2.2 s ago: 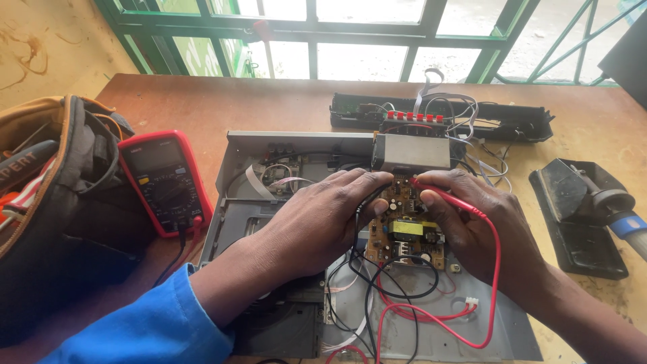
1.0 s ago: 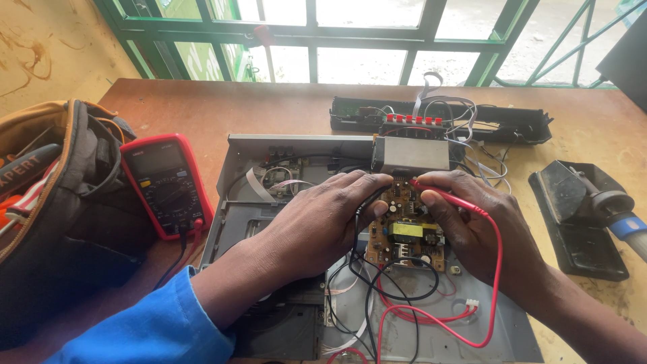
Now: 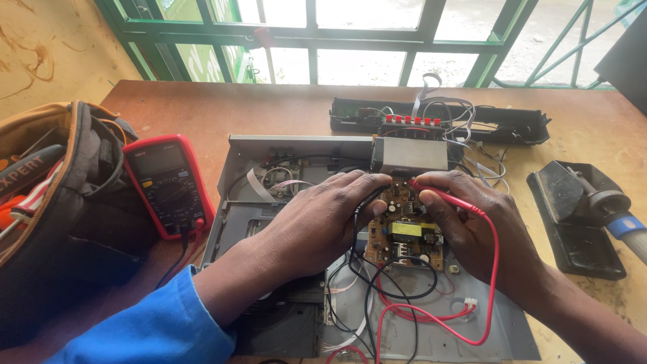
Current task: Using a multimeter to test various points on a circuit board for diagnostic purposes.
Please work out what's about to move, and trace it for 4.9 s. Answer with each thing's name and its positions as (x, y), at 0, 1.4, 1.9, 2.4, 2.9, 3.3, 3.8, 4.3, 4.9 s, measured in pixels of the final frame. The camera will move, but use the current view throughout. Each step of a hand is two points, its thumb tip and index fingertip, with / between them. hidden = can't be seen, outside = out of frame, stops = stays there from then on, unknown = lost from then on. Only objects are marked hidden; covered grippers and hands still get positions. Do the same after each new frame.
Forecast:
red multimeter probe: (448, 198) (459, 233) stops
black multimeter probe: (370, 197) (367, 197) (372, 195) (371, 201) (367, 201) (359, 198) (364, 194) (373, 209) (372, 211)
left hand: (382, 205)/(390, 181) (380, 203)/(388, 179) (383, 205)/(393, 179) (385, 208)/(393, 186) (385, 206)/(392, 189) (384, 200)/(377, 197) (384, 198)/(373, 199) (381, 217)/(366, 222) (386, 221)/(372, 225)
right hand: (425, 197)/(416, 186) (448, 232)/(445, 244) (440, 238)/(438, 241) (434, 239)/(434, 239) (434, 239)/(433, 241) stops

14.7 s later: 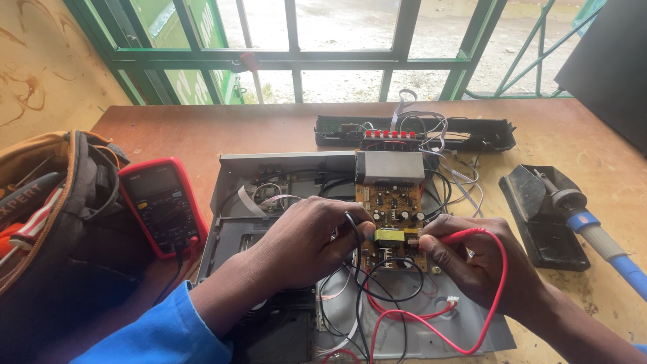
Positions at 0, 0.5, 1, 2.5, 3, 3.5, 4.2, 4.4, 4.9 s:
red multimeter probe: (451, 238) (450, 237) (450, 237) (451, 239) (450, 237) (451, 237) (459, 239) (470, 233) (447, 219)
black multimeter probe: (352, 220) (350, 220) (350, 220) (350, 220) (350, 220) (351, 220) (353, 225) (346, 213) (345, 207)
left hand: (371, 228)/(360, 241) (369, 227)/(361, 239) (369, 227)/(361, 239) (369, 228)/(362, 238) (369, 228)/(363, 239) (371, 228)/(363, 239) (370, 228)/(363, 234) (368, 215)/(368, 214) (361, 209)/(361, 210)
right hand: (424, 240)/(422, 250) (423, 240)/(422, 251) (423, 240)/(422, 251) (421, 244)/(424, 254) (423, 243)/(424, 253) (422, 243)/(424, 253) (427, 242)/(424, 253) (441, 229)/(435, 235) (435, 223)/(423, 208)

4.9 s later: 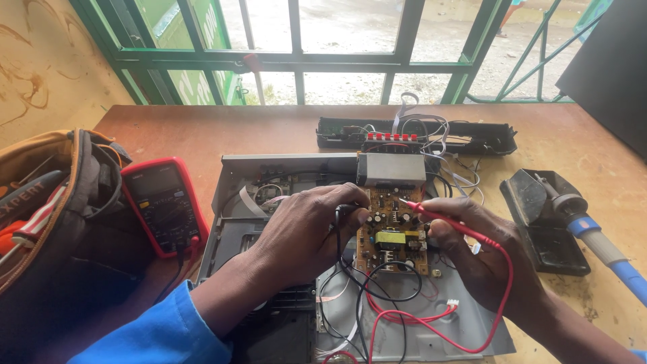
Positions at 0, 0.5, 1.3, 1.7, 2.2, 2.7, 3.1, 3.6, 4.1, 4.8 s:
red multimeter probe: (450, 221) (444, 218) (446, 217) (447, 217) (448, 218) (448, 218) (520, 197) (457, 204) (444, 233) (427, 246)
black multimeter probe: (348, 208) (358, 219) (365, 222) (364, 220) (363, 220) (363, 221) (340, 216) (343, 207) (330, 189) (342, 206)
brown circuit board with heatsink: (393, 213) (393, 213) (393, 213) (393, 213) (393, 213) (393, 213) (393, 213) (392, 213) (382, 201) (365, 192)
left hand: (364, 210)/(363, 211) (370, 225)/(381, 209) (373, 230)/(388, 209) (372, 229)/(386, 207) (373, 229)/(385, 207) (373, 229)/(385, 208) (363, 199)/(379, 181) (351, 196)/(357, 199) (359, 180)/(355, 193) (377, 234)/(366, 198)
right hand: (437, 225)/(425, 210) (434, 224)/(421, 207) (434, 221)/(422, 208) (435, 222)/(421, 207) (436, 222)/(419, 209) (435, 222)/(421, 208) (493, 192)/(490, 225) (440, 188)/(424, 208) (444, 215)/(406, 224) (423, 233)/(378, 227)

